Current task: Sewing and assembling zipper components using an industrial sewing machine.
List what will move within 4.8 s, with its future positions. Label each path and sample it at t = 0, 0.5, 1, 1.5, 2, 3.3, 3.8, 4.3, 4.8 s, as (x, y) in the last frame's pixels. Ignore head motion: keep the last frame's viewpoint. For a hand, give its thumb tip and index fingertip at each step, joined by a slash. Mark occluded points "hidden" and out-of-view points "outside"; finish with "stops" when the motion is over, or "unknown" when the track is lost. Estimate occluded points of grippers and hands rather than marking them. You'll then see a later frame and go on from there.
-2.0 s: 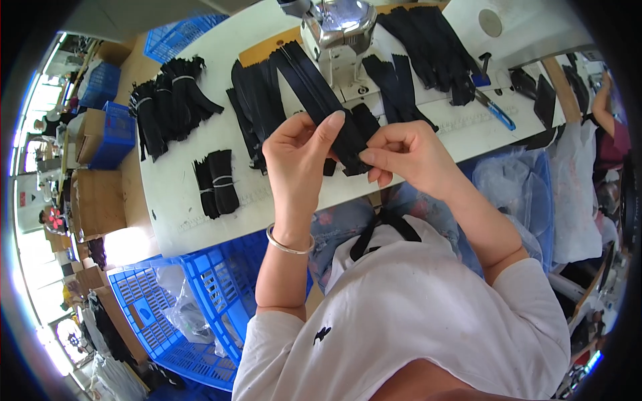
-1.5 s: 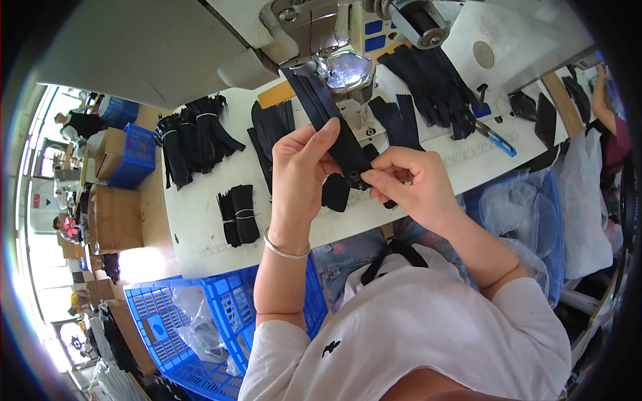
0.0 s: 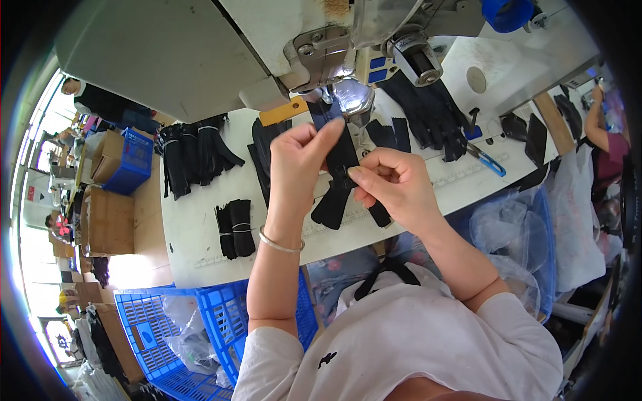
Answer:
black zipper: (336, 143) (336, 142) (334, 115) (319, 111) (281, 144) (280, 166) stops
black zipper: (400, 135) (400, 135) (400, 135) (400, 135) (407, 159) (362, 212) (371, 199) (366, 193) (340, 191)
left hand: (337, 129)/(337, 146) (339, 159)/(343, 162) (324, 114)/(323, 122) (310, 90)/(310, 99) (279, 156)/(279, 161) (365, 208)/(358, 220) (334, 212)/(325, 208) (335, 209)/(330, 207) (339, 208)/(347, 212)
right hand: (353, 172)/(358, 181) (357, 171)/(361, 183) (345, 126)/(349, 137) (423, 173)/(418, 179) (403, 182)/(409, 165) (389, 258)/(389, 255) (397, 224)/(394, 216) (389, 215)/(391, 212) (361, 218)/(365, 217)

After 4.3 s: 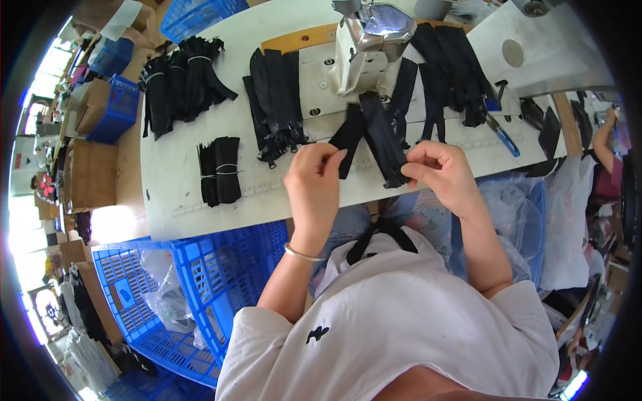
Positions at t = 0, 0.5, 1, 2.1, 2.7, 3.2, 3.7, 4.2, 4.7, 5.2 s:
black zipper: (382, 140) (352, 133) (354, 131) (358, 135) (354, 122) (355, 123) (355, 129) (351, 105) (364, 76) (374, 74)
left hand: (340, 155)/(335, 152) (348, 154)/(354, 160) (364, 153)/(365, 166) (362, 148)/(361, 171) (362, 136)/(359, 166) (365, 138)/(359, 169) (370, 142)/(362, 168) (359, 117)/(357, 136) (353, 71)/(355, 91) (366, 40)/(360, 61)
right hand: (404, 170)/(405, 167) (372, 168)/(376, 168) (375, 165)/(379, 176) (373, 185)/(373, 168) (387, 163)/(382, 166) (381, 158)/(381, 169) (380, 162)/(382, 175) (382, 164)/(386, 175) (383, 136)/(386, 144) (383, 107)/(379, 118)

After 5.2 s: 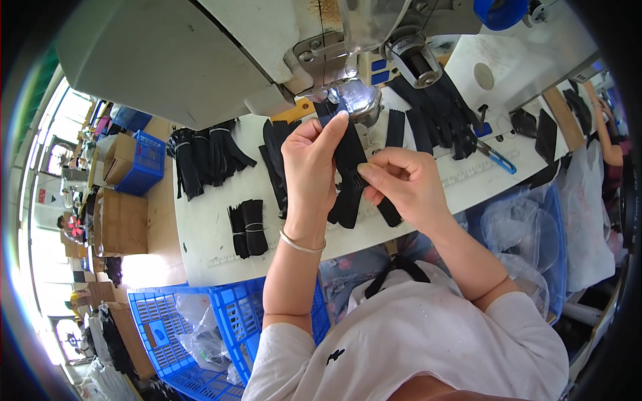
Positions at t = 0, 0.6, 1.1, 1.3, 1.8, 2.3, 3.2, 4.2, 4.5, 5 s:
black zipper: (346, 150) (346, 143) (342, 135) (342, 120) (330, 110) (291, 147) (288, 165) stops
black zipper: (419, 132) (419, 132) (419, 132) (419, 132) (419, 132) (419, 146) (394, 213) (366, 204) (383, 193) (364, 205)
left hand: (343, 115)/(341, 134) (352, 155)/(359, 152) (342, 148)/(342, 155) (335, 124)/(334, 134) (315, 98)/(317, 101) (285, 142)/(286, 147) (396, 216)/(414, 207) (364, 202)/(358, 206) (353, 210)/(342, 202) (348, 216)/(349, 211)
right hand: (364, 170)/(364, 178) (367, 166)/(366, 172) (364, 158)/(362, 165) (356, 134)/(355, 142) (414, 163)/(409, 171) (428, 168)/(432, 142) (413, 254)/(409, 236) (406, 244)/(406, 244) (417, 220)/(411, 212) (400, 223)/(393, 215)

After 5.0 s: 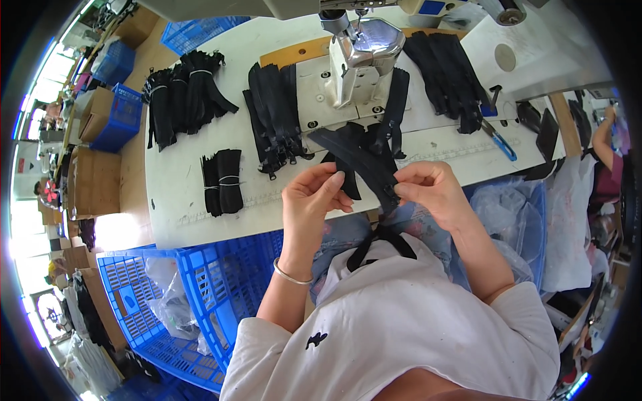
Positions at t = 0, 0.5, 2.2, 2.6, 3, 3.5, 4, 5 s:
black zipper: (359, 165) (345, 152) (346, 113) (356, 89) (362, 84) (357, 80) (355, 85) (335, 53)
black fabric strip: (346, 168) (331, 146) hidden hidden hidden hidden hidden hidden
left hand: (339, 176)/(339, 170) (342, 172)/(354, 172) (349, 122)/(351, 136) (344, 81)/(350, 99) (343, 51)/(343, 70) (355, 84)/(359, 105) (347, 107)/(351, 112) (316, 29)/(321, 36)
right hand: (397, 190)/(389, 180) (374, 174)/(372, 169) (381, 173)/(380, 179) (377, 152)/(379, 157) (371, 126)/(375, 141) (373, 120)/(372, 130) (373, 119)/(376, 134) (415, 135)/(410, 147)

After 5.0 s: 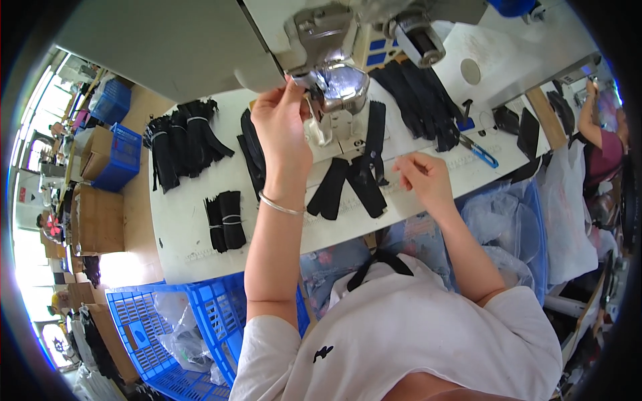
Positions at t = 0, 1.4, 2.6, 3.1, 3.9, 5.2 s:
black zipper: (313, 100) (268, 150) stops
black zipper: (375, 140) (365, 192) (328, 173) (328, 178) (320, 148) (336, 125)
left hand: (297, 77)/(302, 83) (354, 191)/(348, 196) (335, 201)/(347, 205) (349, 197)/(352, 208) (323, 151)/(326, 166) (341, 129)/(342, 136)
right hand: (396, 161)/(394, 172) (399, 229)/(395, 231) (360, 207)/(363, 208) (366, 202)/(368, 210) (363, 200)/(365, 205) (358, 151)/(356, 157)

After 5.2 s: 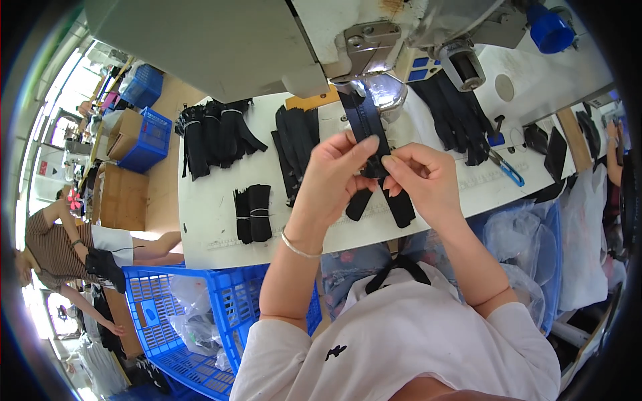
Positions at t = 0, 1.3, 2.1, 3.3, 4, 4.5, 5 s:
black zipper: (366, 133) (383, 124) (379, 124) (377, 117) stops
right hand: (385, 162)/(383, 168) (407, 145)/(407, 154) stops

